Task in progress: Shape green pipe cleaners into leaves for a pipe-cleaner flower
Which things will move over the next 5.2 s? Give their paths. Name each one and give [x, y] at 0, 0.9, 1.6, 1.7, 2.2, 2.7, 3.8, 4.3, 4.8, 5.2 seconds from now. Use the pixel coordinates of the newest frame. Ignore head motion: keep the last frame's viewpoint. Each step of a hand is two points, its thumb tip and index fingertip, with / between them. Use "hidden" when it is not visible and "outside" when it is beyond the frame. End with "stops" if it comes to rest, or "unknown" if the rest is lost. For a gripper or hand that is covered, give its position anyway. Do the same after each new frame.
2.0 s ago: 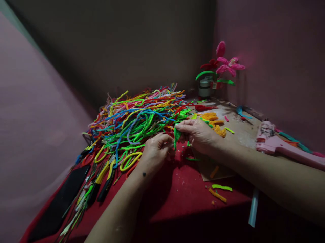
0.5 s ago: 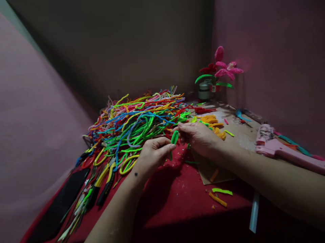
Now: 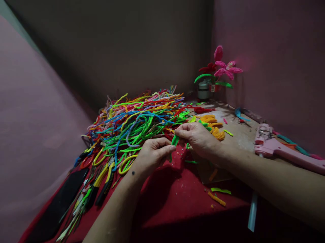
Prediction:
green pipe-cleaner leaf: [175, 141] [174, 141] [175, 141] [175, 142] [169, 134] [166, 137] [171, 132] [172, 134] [172, 133] [169, 141]
left hand: [177, 147]/[172, 155] [178, 151]/[174, 144] [177, 147]/[175, 151] [177, 146]/[174, 151] [172, 140]/[169, 141] [171, 140]/[168, 143] [173, 137]/[170, 138] [168, 142]/[170, 143] [162, 140]/[165, 142] [169, 139]/[170, 132]
right hand: [173, 131]/[178, 138] [174, 131]/[180, 137] [172, 134]/[178, 140] [173, 133]/[177, 140] [171, 141]/[173, 142] [169, 148]/[174, 152] [171, 141]/[176, 144] [173, 142]/[178, 146] [175, 140]/[180, 143] [172, 147]/[179, 150]

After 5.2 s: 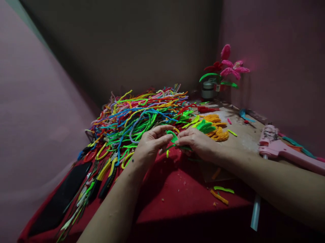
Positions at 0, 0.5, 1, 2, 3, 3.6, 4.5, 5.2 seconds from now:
green pipe-cleaner leaf: [173, 138] [171, 138] [173, 140] [182, 120] [179, 124] [174, 136] [176, 129] [179, 123]
red and yellow handled scissors: [128, 161] [128, 161] [128, 161] [128, 161] [128, 161] [128, 161] [144, 154] [147, 157]
left hand: [173, 136]/[174, 130] [175, 137]/[174, 137] [171, 133]/[171, 136] [184, 135]/[186, 136] [167, 128]/[169, 130] [175, 135]/[177, 135] [143, 158]/[142, 157] [150, 156]/[153, 148]
right hand: [176, 144]/[183, 147] [175, 146]/[179, 151] [174, 144]/[183, 149] [179, 126]/[183, 132] [178, 128]/[186, 135] [177, 147]/[178, 149] [177, 136]/[181, 136] [179, 130]/[184, 129]

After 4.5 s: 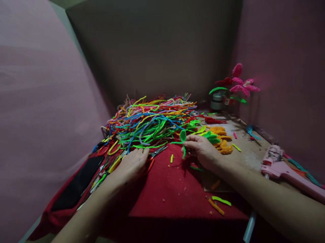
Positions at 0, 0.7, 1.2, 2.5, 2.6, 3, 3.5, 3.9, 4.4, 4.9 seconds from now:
green pipe-cleaner leaf: [183, 137] [186, 133] [185, 135] [179, 142] [178, 142] [180, 147] [178, 136] hidden hidden hidden
red and yellow handled scissors: [151, 156] [155, 159] [169, 156] [159, 155] [160, 155] [152, 158] stops
left hand: [150, 159]/[149, 158] [157, 158]/[160, 152] [165, 159]/[171, 147] [154, 158]/[156, 154] [161, 155]/[162, 147] [181, 144]/[182, 147] [180, 146]/[175, 151] [195, 138]/[194, 142] [191, 132]/[192, 134] [199, 132]/[199, 135]
right hand: [183, 144]/[187, 144] [185, 139]/[190, 139] [185, 144]/[189, 141] [179, 150]/[184, 150] [179, 151]/[182, 151] [180, 156]/[181, 159] [180, 144]/[181, 148] [176, 188]/[189, 185] [183, 160]/[181, 164] [178, 170]/[170, 166]

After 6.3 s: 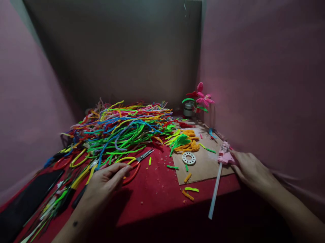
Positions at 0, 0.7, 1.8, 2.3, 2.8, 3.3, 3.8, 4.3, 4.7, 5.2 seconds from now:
pink hot glue gun: [227, 157] [214, 154] [215, 156] [215, 156] [214, 144] [208, 136] stops
small blue tool: [211, 132] [211, 132] [186, 113] hidden hidden hidden hidden hidden hidden hidden
left hand: [132, 168]/[132, 170] [130, 175]/[130, 177] [135, 173]/[137, 174] [135, 176]/[136, 177] [135, 177]/[136, 177] [134, 178]/[136, 177] [132, 177]/[136, 182] [53, 184]/[55, 184] [64, 188]/[65, 191] [94, 161]/[93, 163]
right hand: [231, 161]/[228, 155] [218, 157]/[214, 145] [191, 117]/[189, 115] [212, 141]/[215, 145] [219, 147]/[213, 141] [218, 143]/[212, 138] [169, 158]/[167, 160] [146, 174]/[148, 176] [151, 176]/[153, 179] [149, 177]/[151, 179]

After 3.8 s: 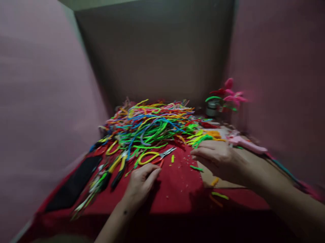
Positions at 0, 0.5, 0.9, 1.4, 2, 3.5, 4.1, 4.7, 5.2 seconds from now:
white flower stamen bunch: hidden hidden hidden hidden hidden [114, 146] [187, 137] [183, 143] [183, 142]
thin dark floral wire: hidden hidden hidden hidden hidden [104, 143] [172, 141] [170, 133] [175, 140]
left hand: [159, 170]/[161, 175] [97, 166]/[98, 166] [104, 170]/[104, 173] [127, 152]/[125, 153] [144, 155]/[147, 158] [122, 150]/[117, 149] [186, 141]/[184, 146] [173, 136]/[174, 135] [177, 142]/[179, 143]
right hand: [198, 157]/[195, 159] [173, 169]/[175, 172] [177, 172]/[178, 175] [175, 173]/[175, 175] [176, 173]/[175, 175] [176, 172]/[177, 177] [184, 141]/[178, 141] [180, 146]/[181, 149] [182, 143]/[180, 142]

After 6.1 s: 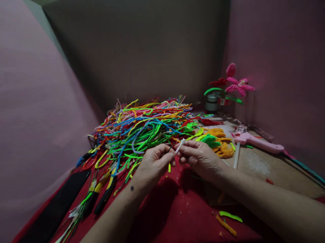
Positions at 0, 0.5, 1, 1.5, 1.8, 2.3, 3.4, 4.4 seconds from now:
thin dark floral wire: [171, 150] hidden hidden hidden hidden hidden hidden [166, 165]
white perforated plastic ring: [224, 165] [224, 165] [224, 165] [224, 165] [224, 165] [224, 165] hidden [218, 185]
right hand: [180, 148]/[178, 151] [179, 149]/[176, 149] [179, 150]/[175, 149] [179, 151]/[177, 151] [179, 151]/[179, 151] [180, 149]/[181, 150] [182, 145]/[180, 145] [226, 174]/[217, 171]

